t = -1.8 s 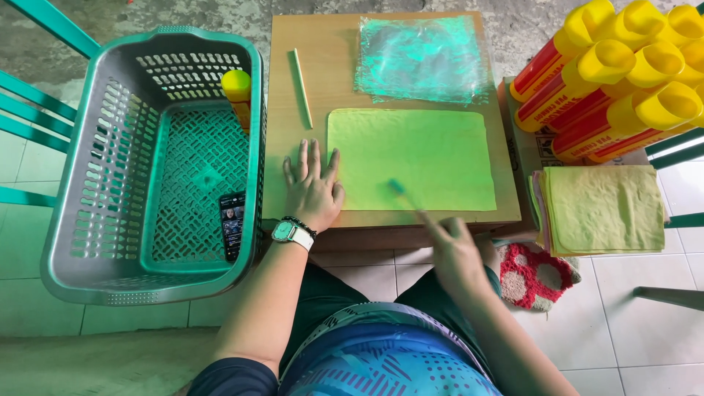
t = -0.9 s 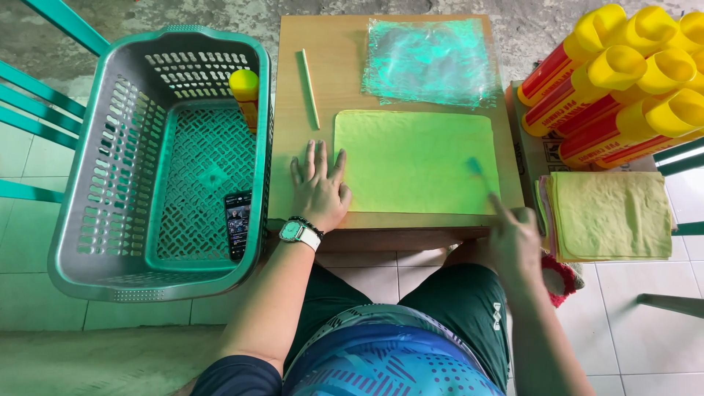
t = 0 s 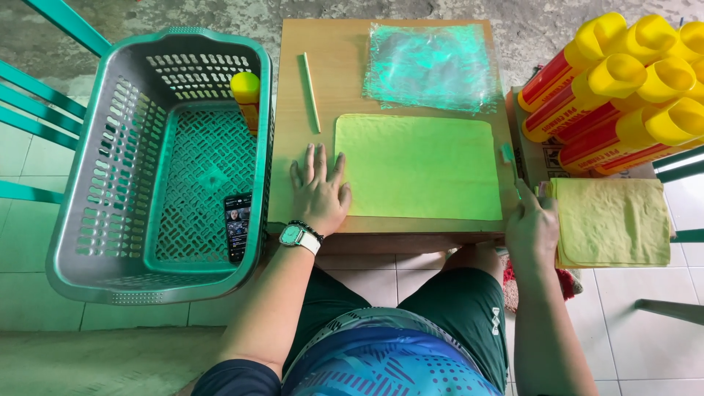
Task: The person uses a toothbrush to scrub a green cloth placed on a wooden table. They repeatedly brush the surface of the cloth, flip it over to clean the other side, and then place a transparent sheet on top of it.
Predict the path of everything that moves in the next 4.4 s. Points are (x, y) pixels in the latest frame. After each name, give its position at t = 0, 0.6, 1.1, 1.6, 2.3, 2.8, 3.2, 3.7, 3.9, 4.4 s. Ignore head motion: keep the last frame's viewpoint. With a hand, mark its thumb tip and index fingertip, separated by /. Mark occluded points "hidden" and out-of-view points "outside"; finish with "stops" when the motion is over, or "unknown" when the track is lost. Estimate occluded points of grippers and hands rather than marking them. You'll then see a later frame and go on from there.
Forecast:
teal toothbrush: (517, 179) (461, 155) (398, 154) (384, 130) (384, 137) (433, 133) (462, 143) (509, 154) (474, 160) (494, 168)
right hand: (523, 212)/(519, 187) (474, 176)/(458, 159) (412, 155)/(406, 149) (397, 130)/(392, 127) (398, 140)/(394, 135) (441, 155)/(435, 138) (469, 173)/(459, 151) (501, 180)/(499, 171) (488, 184)/(480, 172) (500, 196)/(491, 181)

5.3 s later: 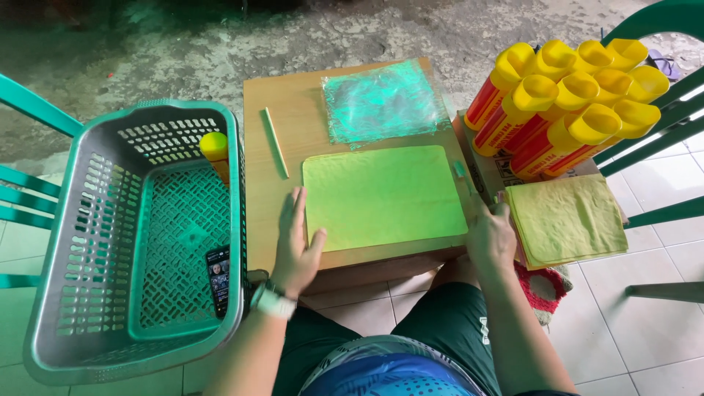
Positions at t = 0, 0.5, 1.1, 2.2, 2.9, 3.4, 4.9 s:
teal toothbrush: (472, 191) (454, 186) (427, 219) (373, 234) (357, 254) (388, 234) (487, 244)
right hand: (480, 222)/(473, 201) (458, 215)/(458, 194) (448, 245)/(438, 221) (397, 245)/(385, 235) (385, 264)/(374, 257) (411, 255)/(404, 250) (498, 267)/(490, 245)

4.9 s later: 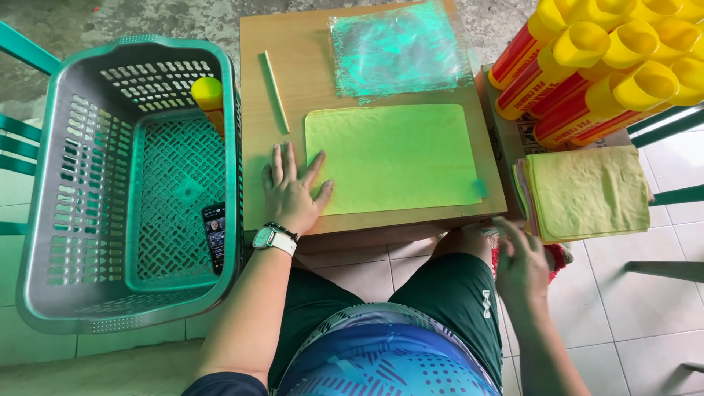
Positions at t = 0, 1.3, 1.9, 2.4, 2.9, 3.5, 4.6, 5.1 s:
teal toothbrush: (495, 218) (439, 187) (412, 189) (383, 190) (483, 144) (472, 136) (365, 159) (469, 129)
right hand: (504, 243)/(499, 219) (452, 217)/(441, 191) (429, 218)/(415, 195) (411, 212)/(392, 191) (487, 175)/(476, 151) (481, 162)/(470, 144) (389, 176)/(372, 160) (475, 156)/(469, 133)

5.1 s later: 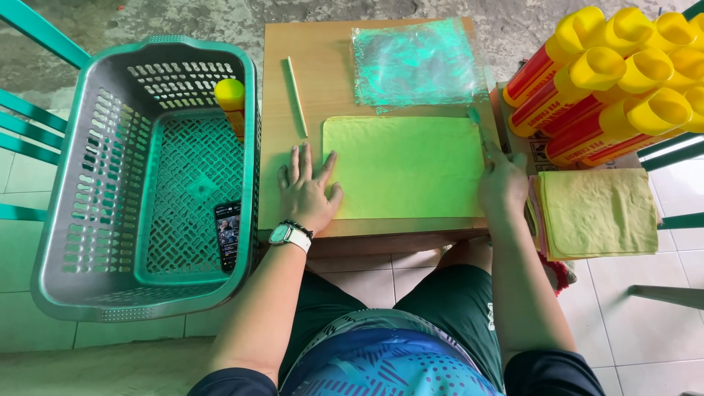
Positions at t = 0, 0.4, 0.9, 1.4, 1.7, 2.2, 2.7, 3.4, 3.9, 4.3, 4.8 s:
teal toothbrush: (484, 140) (410, 155) (431, 175) (501, 193) (478, 202) (495, 214) (492, 204) (474, 155) (411, 163) (382, 157) (357, 87)
left hand: (336, 184)/(335, 153) (336, 184)/(335, 153) (337, 185)/(335, 153) (336, 185)/(334, 153) (336, 183)/(333, 153) (336, 183)/(333, 153) (336, 183)/(333, 153) (335, 182)/(329, 149) (337, 180)/(324, 148) stops
right hand: (488, 166)/(483, 144) (427, 176)/(414, 160) (446, 203)/(440, 192) (501, 228)/(498, 200) (486, 235)/(480, 209) (502, 245)/(495, 220) (500, 237)/(493, 211) (485, 184)/(476, 167) (434, 165)/(429, 158) (400, 155)/(398, 149) (378, 103)/(374, 96)

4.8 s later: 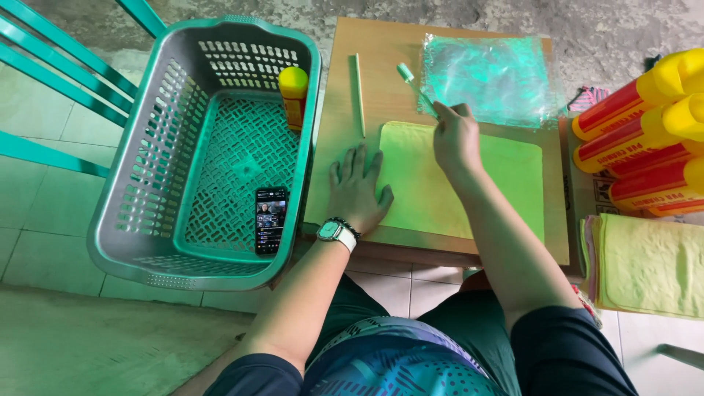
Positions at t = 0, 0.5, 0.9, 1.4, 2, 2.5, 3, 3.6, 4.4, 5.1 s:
teal toothbrush: (425, 97) (382, 72) stops
green cloth: (461, 184) (461, 184) (461, 184) (460, 183) (464, 190) (483, 184) (511, 189) stops
left hand: (387, 190)/(379, 155) (386, 187)/(375, 154) (386, 186)/(374, 162) (388, 197)/(372, 180) (382, 204)/(372, 193) (441, 221)/(437, 210) (524, 235)/(525, 219) (535, 240)/(543, 224) (463, 153)/(461, 145) (461, 140)/(453, 137)
right hand: (442, 115)/(438, 107) (394, 102)/(392, 97) (395, 93)/(397, 86) (395, 122)/(397, 119) (420, 117)/(416, 117) (474, 123)/(474, 106) (535, 130)/(536, 121) (539, 147)/(538, 131) (456, 240)/(469, 236) (461, 233)/(469, 227)

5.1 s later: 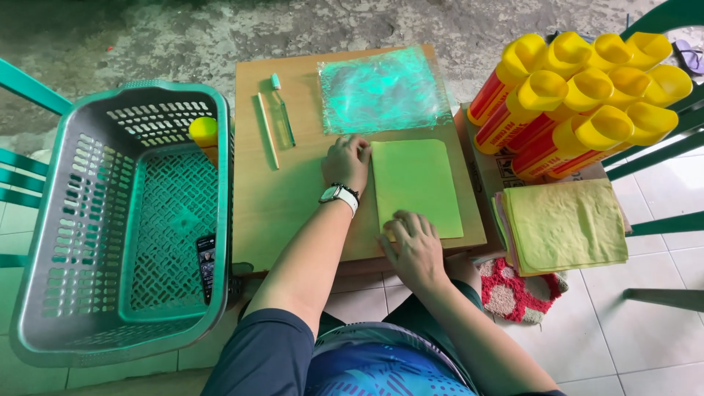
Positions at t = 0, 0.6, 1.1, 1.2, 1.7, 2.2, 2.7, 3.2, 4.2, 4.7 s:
teal toothbrush: (284, 110) (283, 107) (334, 154) (361, 143) (433, 156) (406, 180) (446, 172) (441, 183) (413, 197) (426, 182)
left hand: (369, 151)/(362, 149) (301, 140)/(288, 136) (333, 171)/(319, 168) (357, 183)/(341, 178) (385, 184)/(382, 160) (382, 184)/(376, 152) (379, 185)/(374, 155) (378, 189)/(376, 165) (379, 195)/(381, 166) (378, 197)/(378, 162)
right hand: (381, 238)/(389, 230) (382, 241)/(391, 212) (381, 208)/(384, 188) (384, 185)/(384, 171) (438, 180)/(436, 169) (419, 198)/(415, 191) (446, 195)/(446, 183) (449, 214)/(444, 200) (433, 215)/(420, 200) (449, 198)/(434, 185)

